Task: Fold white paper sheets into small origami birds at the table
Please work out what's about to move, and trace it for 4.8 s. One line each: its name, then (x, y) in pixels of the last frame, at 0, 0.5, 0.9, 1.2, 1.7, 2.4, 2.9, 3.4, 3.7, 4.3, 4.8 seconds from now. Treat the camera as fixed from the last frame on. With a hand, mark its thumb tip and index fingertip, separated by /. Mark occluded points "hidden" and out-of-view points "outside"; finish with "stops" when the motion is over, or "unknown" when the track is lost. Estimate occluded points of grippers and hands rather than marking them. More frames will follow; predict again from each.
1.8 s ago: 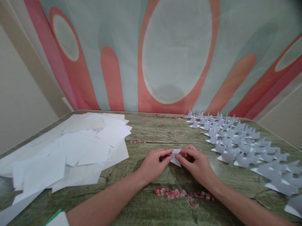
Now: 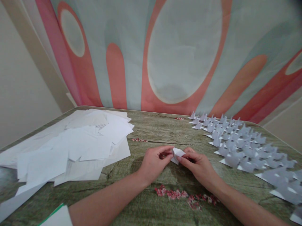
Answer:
partly folded white origami paper: (176, 156) (176, 157) (175, 157) (175, 160) (174, 164) stops
left hand: (172, 156)/(176, 149) (176, 157)/(177, 153) (173, 156)/(175, 153) (174, 157)/(178, 155) (171, 160)/(173, 160) (170, 163)/(169, 162) (170, 165)/(169, 165) (172, 165)/(171, 164) (173, 166)/(170, 165) (171, 164)/(169, 165) (171, 165)/(172, 163)
right hand: (179, 158)/(178, 164) (180, 160)/(175, 163) (182, 158)/(180, 159) (181, 158)/(178, 157) (180, 161)/(175, 162) (180, 164)/(174, 163) (180, 164)/(175, 164) (180, 165)/(175, 165) (178, 170)/(176, 167) (178, 167)/(179, 169) (177, 167)/(177, 169)

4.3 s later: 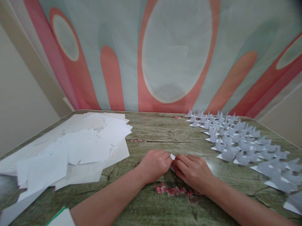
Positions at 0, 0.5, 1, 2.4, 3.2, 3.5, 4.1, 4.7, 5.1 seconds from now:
left hand: (170, 163)/(167, 164) (169, 163)/(171, 162) (168, 164)/(173, 161) (172, 164)/(172, 163) (166, 162)/(172, 163) (163, 159)/(173, 161) (166, 162)/(172, 163) (167, 166)/(172, 164) (167, 166)/(172, 164)
right hand: (176, 165)/(177, 167) (175, 165)/(176, 167) (177, 169)/(175, 168) (178, 168)/(174, 165) (182, 171)/(174, 166) (182, 166)/(170, 164) (187, 172)/(171, 165) (182, 169)/(174, 168) (187, 171)/(171, 169)

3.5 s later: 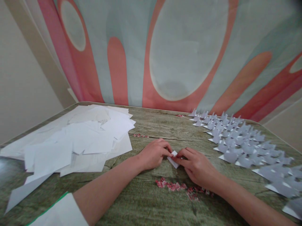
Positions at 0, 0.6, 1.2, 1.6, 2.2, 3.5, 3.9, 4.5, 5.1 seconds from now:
left hand: (165, 155)/(175, 158) (168, 158)/(174, 159) (169, 162)/(174, 161) (169, 162)/(173, 160) (169, 161)/(173, 161) (169, 175)/(174, 173) (172, 158)/(170, 151) (173, 162)/(173, 153) (173, 157)/(175, 155)
right hand: (184, 163)/(172, 160) (188, 170)/(172, 162) (183, 166)/(175, 164) (188, 168)/(173, 165) (192, 168)/(177, 171) (179, 161)/(179, 156) (177, 161)/(179, 157) (178, 160)/(176, 157) (177, 159)/(177, 162)

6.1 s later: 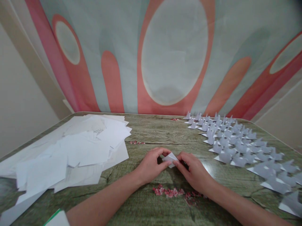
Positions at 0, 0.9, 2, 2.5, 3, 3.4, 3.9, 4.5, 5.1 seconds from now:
right hand: (175, 162)/(177, 167) (176, 163)/(175, 165) (181, 158)/(177, 152) (180, 158)/(177, 153) (181, 158)/(177, 153) (180, 158)/(177, 153) (179, 158)/(177, 154) (179, 161)/(175, 156) (178, 165)/(173, 158)

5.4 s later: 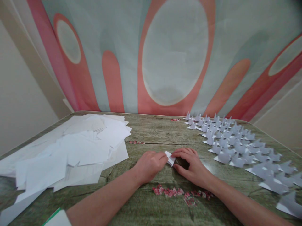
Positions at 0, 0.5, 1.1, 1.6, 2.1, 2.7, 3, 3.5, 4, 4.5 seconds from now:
left hand: (165, 162)/(167, 160) (166, 163)/(166, 161) (165, 160)/(167, 160) (167, 161)/(170, 154) (166, 158)/(168, 154) (166, 159)/(168, 155) (166, 159)/(168, 155) (167, 158)/(169, 155) (166, 157)/(169, 155) (170, 160)/(171, 157)
right hand: (177, 165)/(172, 158) (174, 166)/(171, 159) (175, 166)/(171, 157) (175, 164)/(171, 156) (175, 161)/(173, 158) (176, 158)/(169, 156) (174, 158)/(168, 156) (172, 158)/(168, 157) stops

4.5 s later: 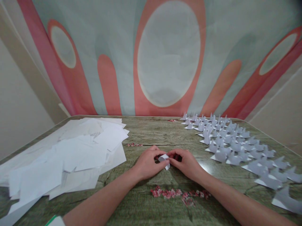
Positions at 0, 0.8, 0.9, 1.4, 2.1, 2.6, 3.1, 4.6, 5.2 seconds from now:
left hand: (168, 161)/(168, 158) (167, 159)/(171, 154) (168, 159)/(170, 154) (171, 165)/(170, 157) (166, 163)/(169, 158) (166, 166)/(169, 160) (166, 166)/(165, 166) (163, 167)/(171, 162) (162, 165)/(170, 162)
right hand: (169, 159)/(167, 159) (168, 159)/(166, 158) (168, 158)/(166, 159) (169, 158)/(167, 161) (170, 160)/(167, 160) (170, 161)/(168, 162) (169, 161)/(169, 163) (176, 163)/(169, 162) (173, 164)/(167, 164)

